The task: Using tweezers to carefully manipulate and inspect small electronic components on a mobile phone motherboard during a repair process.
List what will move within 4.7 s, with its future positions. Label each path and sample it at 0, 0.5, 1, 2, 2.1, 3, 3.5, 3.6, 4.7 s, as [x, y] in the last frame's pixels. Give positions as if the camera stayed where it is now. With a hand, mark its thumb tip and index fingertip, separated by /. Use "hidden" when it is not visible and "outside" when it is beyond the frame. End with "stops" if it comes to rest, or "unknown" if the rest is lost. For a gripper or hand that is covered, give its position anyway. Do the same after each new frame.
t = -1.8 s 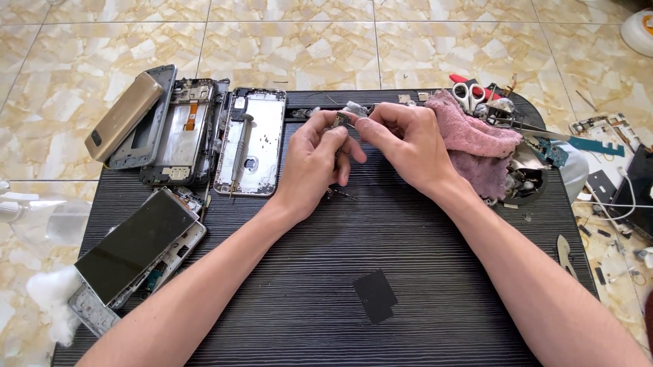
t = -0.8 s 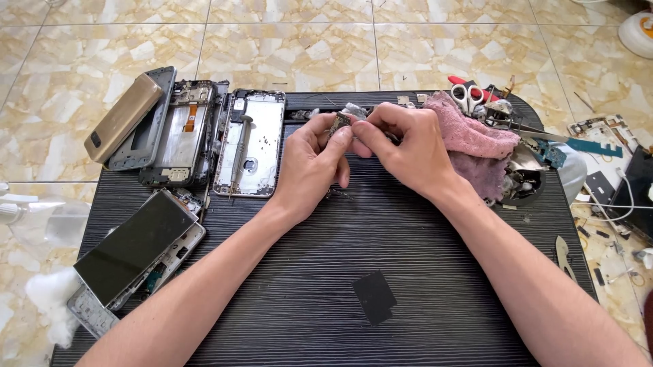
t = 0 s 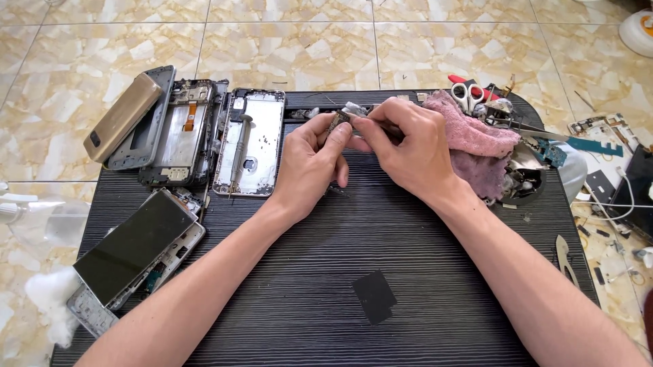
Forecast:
metal tweezers: [384, 126] [387, 131] [375, 126] [349, 118] [350, 118] [355, 120] stops
right hand: [359, 118]/[370, 132] [360, 123]/[366, 137] [357, 125]/[364, 117] [356, 122]/[353, 119] [356, 123]/[354, 117] [361, 120]/[360, 126] stops

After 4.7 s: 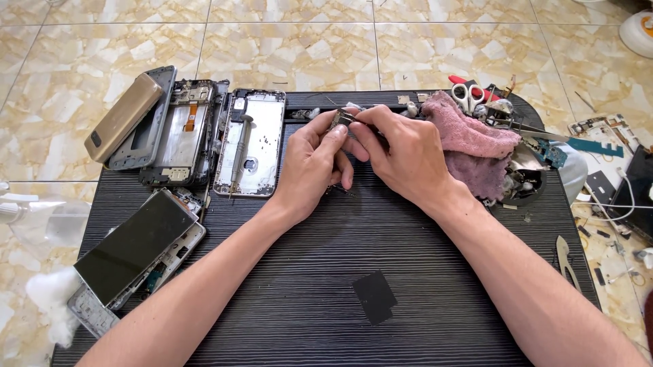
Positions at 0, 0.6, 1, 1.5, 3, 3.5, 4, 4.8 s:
metal tweezers: [356, 120] [360, 119] [361, 115] [373, 128] stops
right hand: [357, 122]/[359, 123] [362, 120]/[363, 125] [367, 111]/[359, 102] [360, 125]/[360, 119] stops

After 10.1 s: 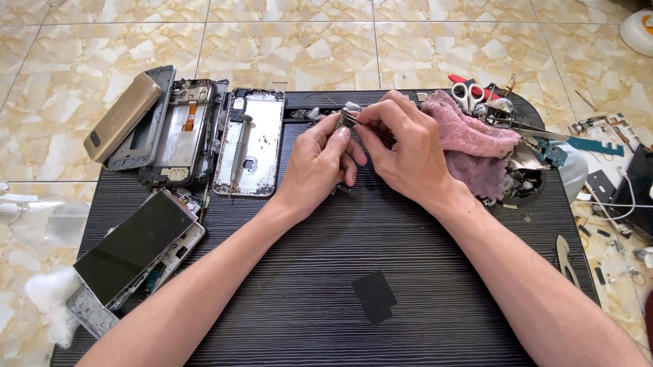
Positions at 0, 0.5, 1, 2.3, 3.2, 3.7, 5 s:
left hand: [340, 131]/[361, 114] [336, 129]/[354, 110] [338, 126]/[355, 115] [341, 128]/[357, 118] [345, 125]/[356, 126] [345, 126]/[361, 126] [343, 125]/[357, 129]

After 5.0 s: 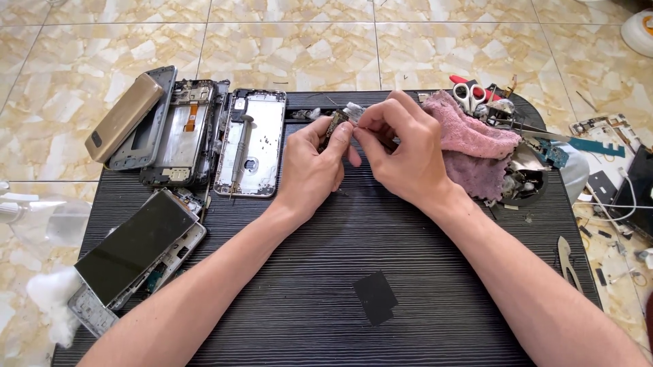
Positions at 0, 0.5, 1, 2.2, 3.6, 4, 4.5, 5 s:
metal tweezers: [375, 134] [373, 137] [376, 129] [345, 118] [344, 118] [352, 122] stops
left hand: [343, 125]/[357, 129] [341, 123]/[353, 133] [344, 124]/[354, 114] [342, 131]/[357, 123] stops
right hand: [356, 124]/[361, 124] [354, 125]/[357, 126] [359, 125]/[353, 103] [357, 121]/[348, 111] [352, 125]/[345, 109] [354, 128]/[342, 116] [352, 128]/[343, 111] [356, 125]/[340, 111]

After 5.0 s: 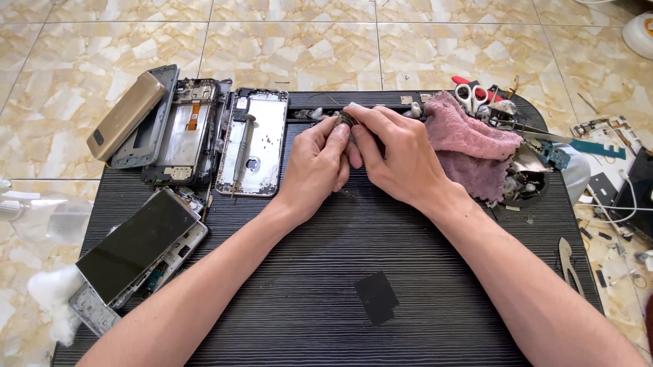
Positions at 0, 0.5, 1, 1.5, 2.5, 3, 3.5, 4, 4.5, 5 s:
right hand: [358, 125]/[343, 110] [357, 126]/[344, 112] [361, 126]/[342, 111] [357, 124]/[346, 108] [357, 122]/[354, 119] stops

